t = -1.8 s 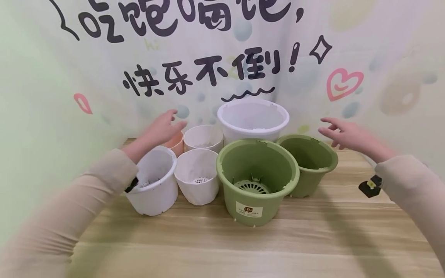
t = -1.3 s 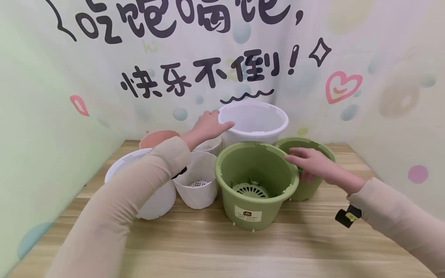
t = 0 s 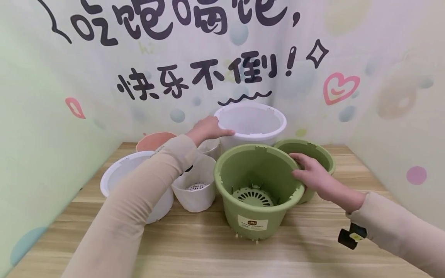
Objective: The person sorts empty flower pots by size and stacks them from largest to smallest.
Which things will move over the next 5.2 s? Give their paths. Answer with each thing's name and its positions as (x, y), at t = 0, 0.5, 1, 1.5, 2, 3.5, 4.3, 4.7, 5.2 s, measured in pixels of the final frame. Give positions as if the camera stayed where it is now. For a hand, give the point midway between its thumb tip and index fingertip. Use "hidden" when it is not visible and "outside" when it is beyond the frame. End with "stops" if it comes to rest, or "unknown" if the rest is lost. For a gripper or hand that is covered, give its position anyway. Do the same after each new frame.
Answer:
large green flower pot: (258, 190) (277, 166) (279, 86) (265, 80) (253, 108) (249, 121) stops
right hand: (290, 163) (311, 131) (321, 59) (300, 68) (281, 95) (274, 119) (275, 122) (270, 125) (264, 129)

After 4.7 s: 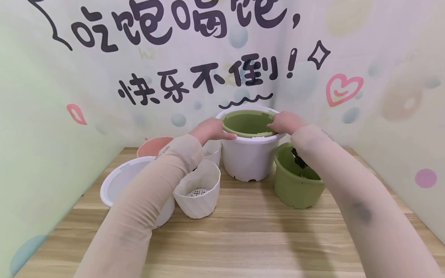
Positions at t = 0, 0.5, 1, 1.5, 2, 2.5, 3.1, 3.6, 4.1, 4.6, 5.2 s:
medium green flower pot: (300, 178) (300, 178) (300, 178) (300, 178) (300, 178) (304, 173) (306, 171) (323, 154) (332, 111) (302, 86) (258, 105)
right hand: (272, 128) (265, 132) (263, 135) (273, 129) (316, 139) (321, 153) (325, 151) (345, 133) (365, 88) (331, 73) (286, 94)

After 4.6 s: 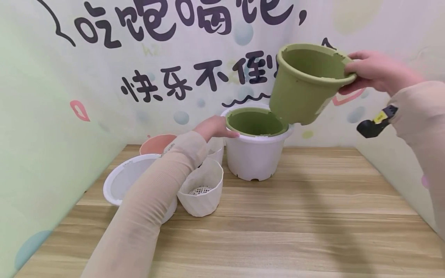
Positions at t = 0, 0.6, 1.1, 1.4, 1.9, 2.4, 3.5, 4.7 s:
medium green flower pot: (309, 83) (264, 103) (258, 117) (256, 120) stops
right hand: (339, 71) (291, 92) (278, 115) (277, 119) (279, 121) (280, 121) (280, 121) (278, 115)

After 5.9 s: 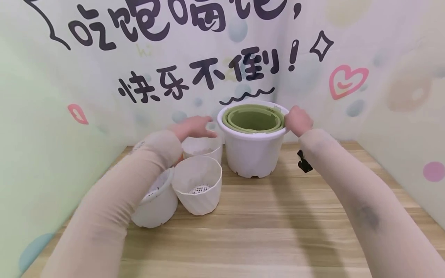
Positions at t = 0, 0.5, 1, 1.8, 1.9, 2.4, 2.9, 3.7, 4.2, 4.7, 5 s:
medium white rimmed flower pot: (154, 200) (154, 200) (144, 192) (140, 186) (137, 182) (135, 153) (156, 119) (232, 73) (257, 87) (257, 102) (257, 104)
left hand: (213, 128) (144, 146) (127, 165) (115, 163) (111, 159) (103, 128) (121, 92) (195, 58) (224, 74) (227, 91) (228, 95)

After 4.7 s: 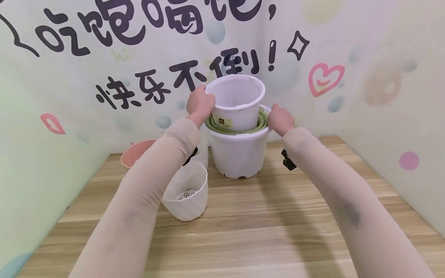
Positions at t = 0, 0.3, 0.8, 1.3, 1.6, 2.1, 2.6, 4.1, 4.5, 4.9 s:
medium white rimmed flower pot: (236, 103) (236, 105) (237, 106) (237, 110) (238, 116) (238, 116) (237, 121) stops
small pink flower pot: (138, 155) (138, 155) (138, 155) (138, 155) (138, 155) (138, 155) (138, 155) (143, 164) (138, 157) (128, 134)
left hand: (207, 93) (208, 97) (211, 99) (214, 108) (218, 117) (219, 120) (211, 114) (126, 166) (117, 158) (106, 132)

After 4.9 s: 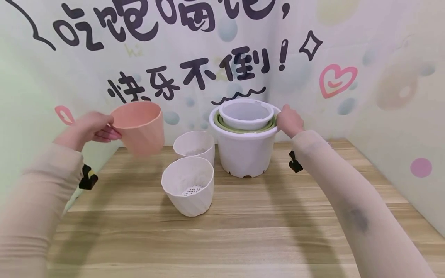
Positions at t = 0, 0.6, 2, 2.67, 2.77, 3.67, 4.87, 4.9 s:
small pink flower pot: (140, 128) (164, 85) (248, 95) (247, 108) stops
left hand: (117, 127) (136, 80) (227, 89) (231, 105) (231, 108) unknown

